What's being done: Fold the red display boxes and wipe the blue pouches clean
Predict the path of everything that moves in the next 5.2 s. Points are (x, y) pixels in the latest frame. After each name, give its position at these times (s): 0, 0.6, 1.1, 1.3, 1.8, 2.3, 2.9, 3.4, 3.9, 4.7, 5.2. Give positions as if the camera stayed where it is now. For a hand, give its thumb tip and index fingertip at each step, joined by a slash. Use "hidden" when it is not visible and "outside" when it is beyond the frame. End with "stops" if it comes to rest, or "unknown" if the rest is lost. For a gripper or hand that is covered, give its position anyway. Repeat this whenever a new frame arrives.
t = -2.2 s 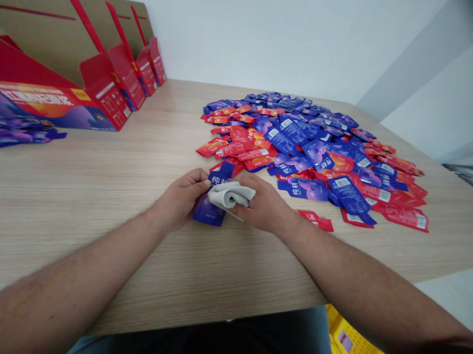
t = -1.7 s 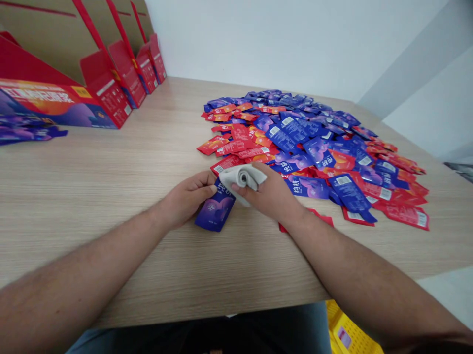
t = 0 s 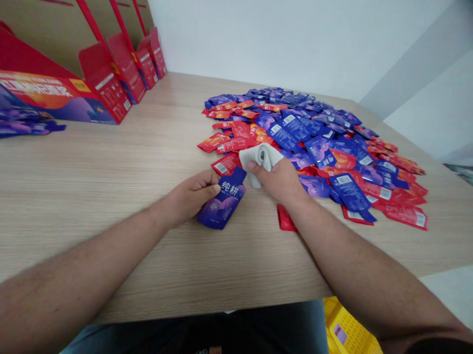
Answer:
rolled white cloth: (259, 160) (240, 182) (250, 174) (249, 174) (246, 177) (236, 190) (234, 193) (219, 226) (228, 200) (222, 224) (234, 192)
blue pouch: (222, 201) (211, 193) (226, 185) (226, 187) (227, 194) (225, 204) (225, 201) (224, 185) (223, 184) (223, 188) (223, 197)
left hand: (224, 188)/(216, 192) (227, 185)/(219, 180) (227, 183)/(234, 184) (225, 180)/(229, 187) (222, 185)/(219, 191) (225, 187)/(222, 186) (222, 183)/(219, 184) (222, 182)/(217, 184) (223, 180)/(214, 183) stops
right hand: (247, 165)/(250, 161) (228, 183)/(229, 177) (238, 173)/(238, 168) (237, 173)/(238, 170) (235, 180)/(241, 174) (230, 197)/(233, 188) (230, 204)/(229, 195) (228, 225)/(224, 215) (229, 212)/(225, 200) (231, 220)/(225, 212) (233, 204)/(228, 194)

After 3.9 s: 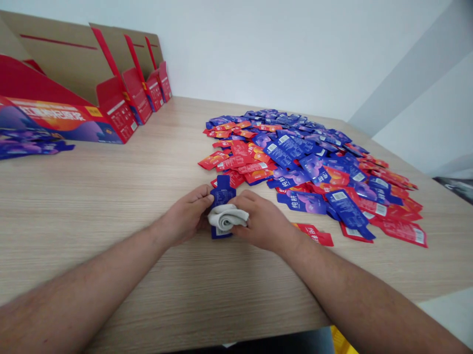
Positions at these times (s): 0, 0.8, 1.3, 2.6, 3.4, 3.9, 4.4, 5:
rolled white cloth: (227, 218) (222, 244) (233, 210) (232, 211) (229, 220) (244, 194) (240, 199) (240, 208)
blue pouch: (222, 203) (222, 206) (222, 215) (221, 214) (221, 206) (223, 219) (223, 224) (185, 181)
left hand: (222, 199)/(214, 201) (220, 199)/(215, 202) (218, 199)/(212, 201) (218, 199)/(213, 201) (219, 201)/(215, 203) (223, 205)/(219, 208) (224, 208)/(221, 209) (175, 172)/(172, 179)
right hand: (228, 230)/(225, 219) (231, 239)/(225, 230) (232, 223)/(227, 212) (231, 222)/(228, 210) (232, 223)/(228, 211) (233, 203)/(239, 197) (231, 205)/(236, 199) (234, 208)/(234, 204)

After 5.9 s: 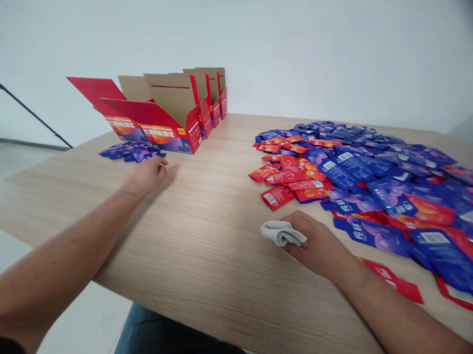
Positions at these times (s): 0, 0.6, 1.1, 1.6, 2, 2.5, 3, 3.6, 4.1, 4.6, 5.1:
rolled white cloth: (282, 234) (270, 247) (268, 248) (270, 249) (271, 274) (297, 279) (294, 279) (292, 257) (283, 235) (273, 252) (280, 233)
blue pouch: hidden hidden (315, 196) (298, 204) (280, 212) (259, 232) (255, 241) (264, 237) (270, 236) (270, 233) (271, 231)
right hand: (285, 241)/(277, 232) (274, 254)/(273, 242) (273, 255)/(272, 241) (274, 256)/(272, 243) (279, 283)/(278, 271) (303, 304)/(288, 290) (297, 300)/(278, 281) (293, 271)/(285, 257) (286, 244)/(280, 233) (281, 251)/(276, 241) (281, 248)/(277, 236)

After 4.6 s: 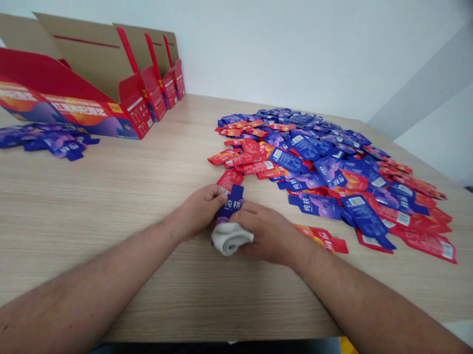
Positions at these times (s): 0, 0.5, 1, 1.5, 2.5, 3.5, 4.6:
rolled white cloth: (231, 238) (239, 217) (230, 242) (242, 210) (244, 207) (243, 210) (236, 224)
right hand: (240, 235)/(235, 225) (240, 231)/(235, 221) (240, 236)/(234, 225) (242, 226)/(238, 215) (242, 221)/(240, 211) (243, 221)/(240, 211) (240, 228)/(237, 217)

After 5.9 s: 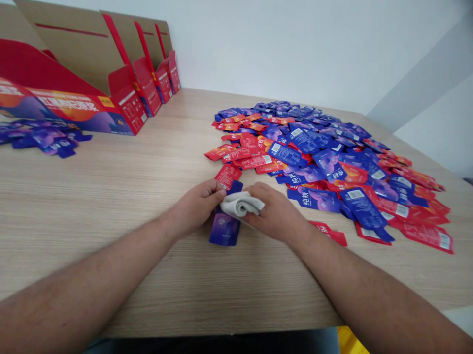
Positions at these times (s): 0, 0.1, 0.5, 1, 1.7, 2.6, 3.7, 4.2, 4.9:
rolled white cloth: (242, 206) (247, 195) (249, 197) (251, 195) (240, 207) (223, 244) (254, 189) (250, 193) (235, 217)
blue pouch: (226, 219) (228, 217) (227, 227) (227, 229) (227, 222) (229, 206) (229, 220) (228, 221) (228, 203)
right hand: (239, 215)/(240, 206) (240, 207)/(244, 200) (241, 197)/(245, 190) (242, 197)/(245, 190) (238, 212)/(241, 205) (230, 239)/(229, 229) (241, 198)/(242, 189) (239, 202)/(242, 195) (233, 232)/(231, 221)

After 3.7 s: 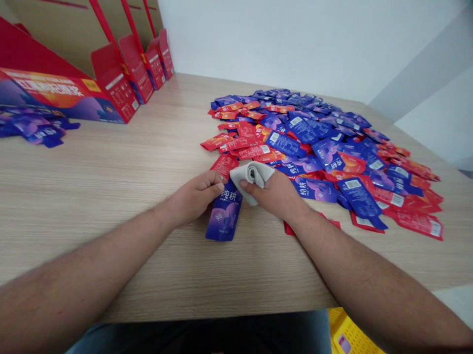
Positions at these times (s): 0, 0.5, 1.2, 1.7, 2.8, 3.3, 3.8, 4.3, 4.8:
rolled white cloth: (251, 179) (247, 183) (232, 207) (240, 195) (254, 178) (237, 203) (245, 193) (238, 199) (226, 219)
blue pouch: (225, 210) (225, 211) (225, 193) (222, 212) (221, 187) (217, 209) (224, 210) (229, 208) (229, 189)
left hand: (227, 186)/(219, 192) (228, 187)/(222, 193) (222, 180)/(215, 183) (226, 184)/(219, 189) (214, 169)/(210, 173) (232, 190)/(221, 182) (228, 181)/(227, 193) (228, 182)/(224, 188) (228, 182)/(224, 188)
right hand: (238, 188)/(240, 179) (236, 192)/(240, 185) (230, 222)/(228, 211) (237, 197)/(239, 189) (239, 188)/(240, 180) (226, 213)/(226, 197) (231, 197)/(233, 187) (234, 210)/(234, 201) (234, 217)/(232, 206)

